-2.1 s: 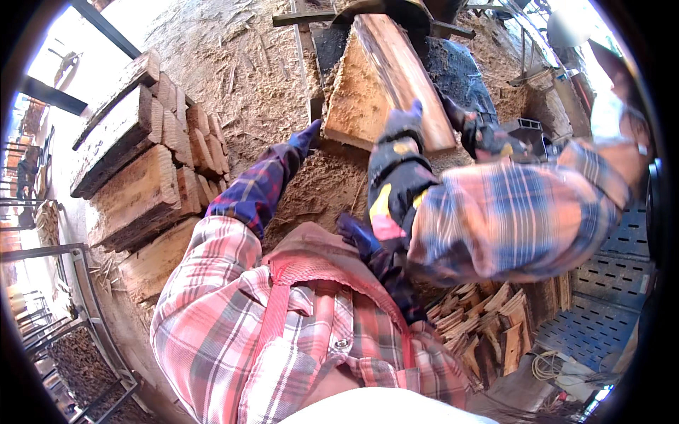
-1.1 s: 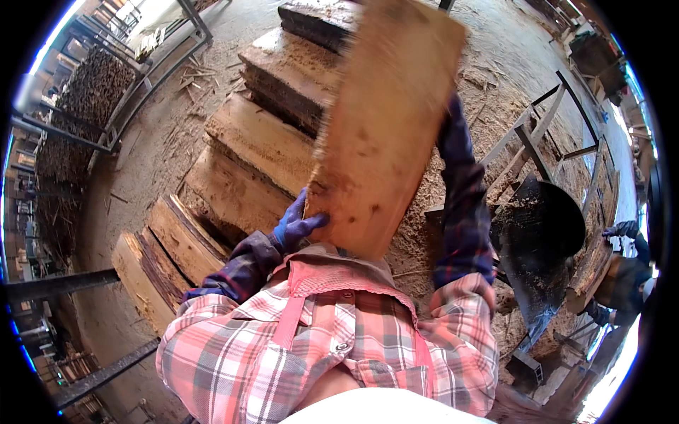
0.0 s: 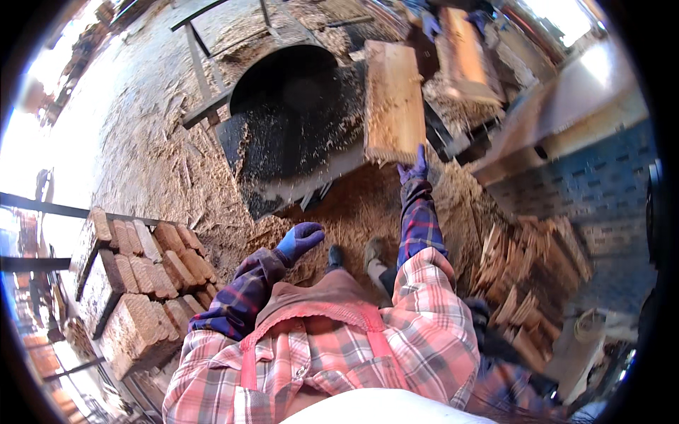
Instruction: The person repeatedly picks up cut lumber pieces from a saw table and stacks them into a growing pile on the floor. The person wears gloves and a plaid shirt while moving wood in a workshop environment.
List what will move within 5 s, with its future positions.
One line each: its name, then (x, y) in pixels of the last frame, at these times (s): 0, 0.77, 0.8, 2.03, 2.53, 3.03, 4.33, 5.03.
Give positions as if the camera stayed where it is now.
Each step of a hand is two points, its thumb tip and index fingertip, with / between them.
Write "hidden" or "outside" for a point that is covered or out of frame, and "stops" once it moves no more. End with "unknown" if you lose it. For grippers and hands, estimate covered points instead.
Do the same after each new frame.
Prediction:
wide sawn wood board: (394, 102) (354, 165) (350, 172) hidden hidden hidden hidden hidden
left hand: (320, 236)/(320, 236) (336, 209)/(338, 204) (331, 215)/(334, 210) (292, 340)/(300, 337) (332, 311)/(334, 312) (331, 293)/(329, 288) (357, 222)/(357, 221) (380, 209)/(381, 210)
right hand: (416, 148)/(410, 147) (398, 202)/(380, 204) (398, 192)/(379, 194) (312, 322)/(314, 319) (388, 325)/(387, 325) (425, 290)/(421, 297) (427, 264)/(427, 264) (450, 247)/(443, 252)

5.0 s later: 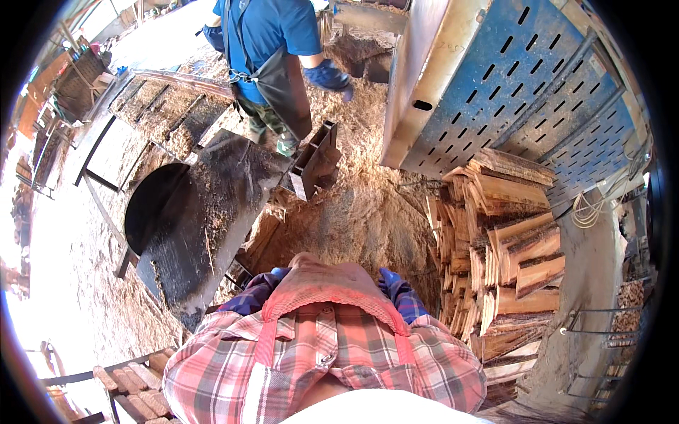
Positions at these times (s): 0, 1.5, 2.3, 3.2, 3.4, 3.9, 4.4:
left hand: (295, 272)/(298, 271) (293, 282)/(293, 283) (296, 280)/(297, 279) (303, 273)/(304, 272) (303, 273)/(303, 272) (306, 275)/(306, 273) (306, 300)/(304, 296)
right hand: (381, 267)/(378, 273) (378, 269)/(377, 275) (376, 269)/(376, 276) (377, 272)/(376, 274) (378, 270)/(377, 274) (379, 270)/(380, 274) (367, 252)/(368, 258)

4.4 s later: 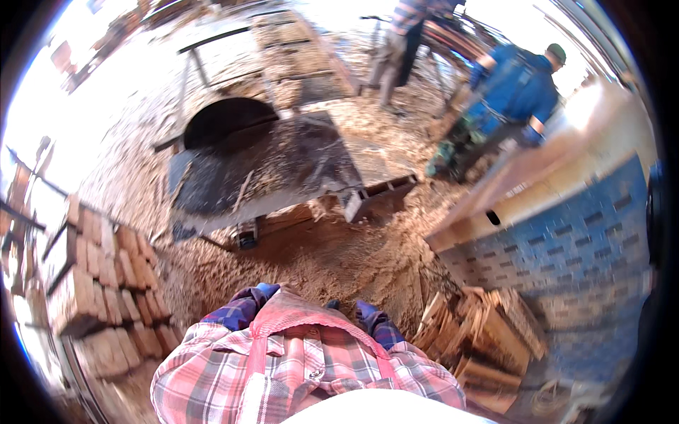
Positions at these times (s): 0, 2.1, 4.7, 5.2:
right hand: (358, 300)/(355, 305) (336, 268)/(336, 271) (326, 266)/(325, 270) (328, 266)/(324, 271)

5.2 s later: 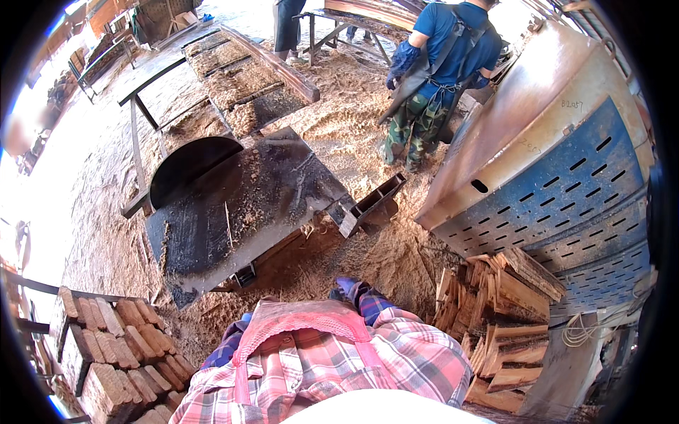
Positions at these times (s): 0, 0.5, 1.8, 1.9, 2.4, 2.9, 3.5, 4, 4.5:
right hand: (336, 278)/(334, 283) (334, 275)/(332, 280) (340, 282)/(340, 288) (340, 281)/(339, 288) (340, 280)/(337, 285) (339, 281)/(337, 286) (340, 283)/(339, 287) (338, 284)/(338, 287) (298, 280)/(300, 279)

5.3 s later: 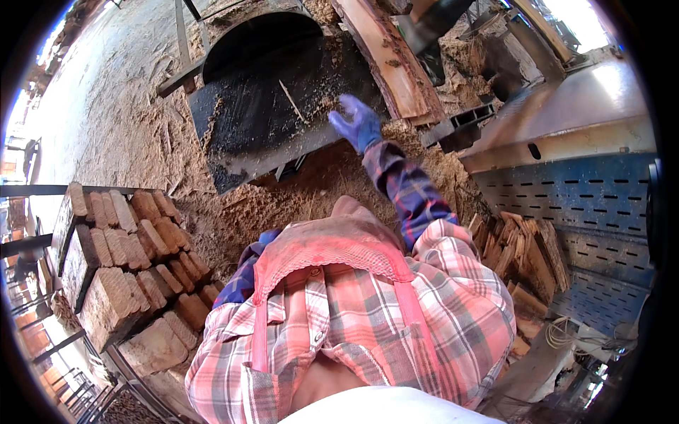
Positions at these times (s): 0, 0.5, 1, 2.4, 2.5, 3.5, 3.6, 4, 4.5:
bark-edged wood slab: (395, 69) (389, 52) (401, 64) (451, 353) (448, 375) hidden hidden hidden hidden
bark-edged wood slab: hidden hidden hidden (434, 262) (434, 262) (299, 78) (329, 137) (440, 344) hidden
left hand: (281, 231)/(281, 233) (343, 151)/(346, 157) (351, 160)/(352, 161) (467, 327)/(473, 325) (466, 346)/(475, 339) (278, 188)/(281, 191) (289, 169)/(292, 171) (438, 279)/(439, 290) (348, 261)/(346, 257)
right hand: (332, 116)/(345, 99) (378, 93)/(384, 68) (400, 70)/(409, 68) (416, 371)/(414, 363) (418, 385)/(416, 377) (368, 135)/(364, 133) (365, 174)/(368, 169) (408, 381)/(418, 379) (359, 342)/(365, 341)

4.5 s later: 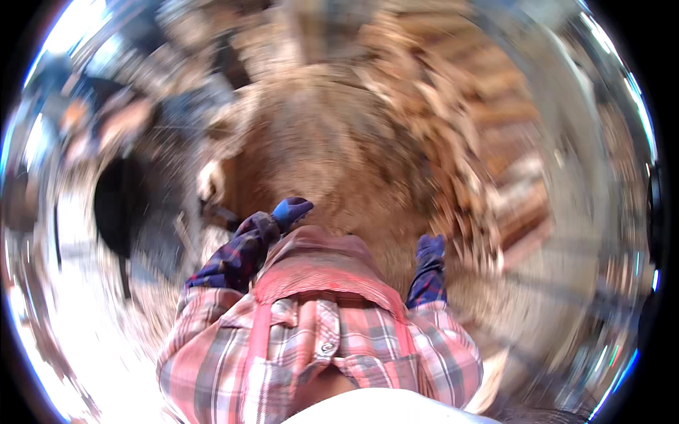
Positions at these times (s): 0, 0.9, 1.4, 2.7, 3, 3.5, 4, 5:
bark-edged wood slab: (125, 120) (153, 154) (538, 240) hidden hidden hidden hidden hidden
bark-edged wood slab: hidden (102, 156) hidden (232, 151) (397, 92) (467, 69) hidden hidden
left hand: (311, 203)/(312, 204) (217, 220)/(224, 218) (368, 120)/(370, 113) (203, 190)/(220, 185) (304, 41)/(327, 43) (263, 192)/(260, 196) (234, 266)/(233, 264) (223, 268)/(222, 265)
right hand: (424, 242)/(428, 236) (229, 139)/(229, 141) (491, 221)/(495, 208) (279, 147)/(282, 140) (455, 200)/(478, 182) (336, 177)/(327, 176) (284, 181)/(285, 188) (231, 179)/(236, 183)

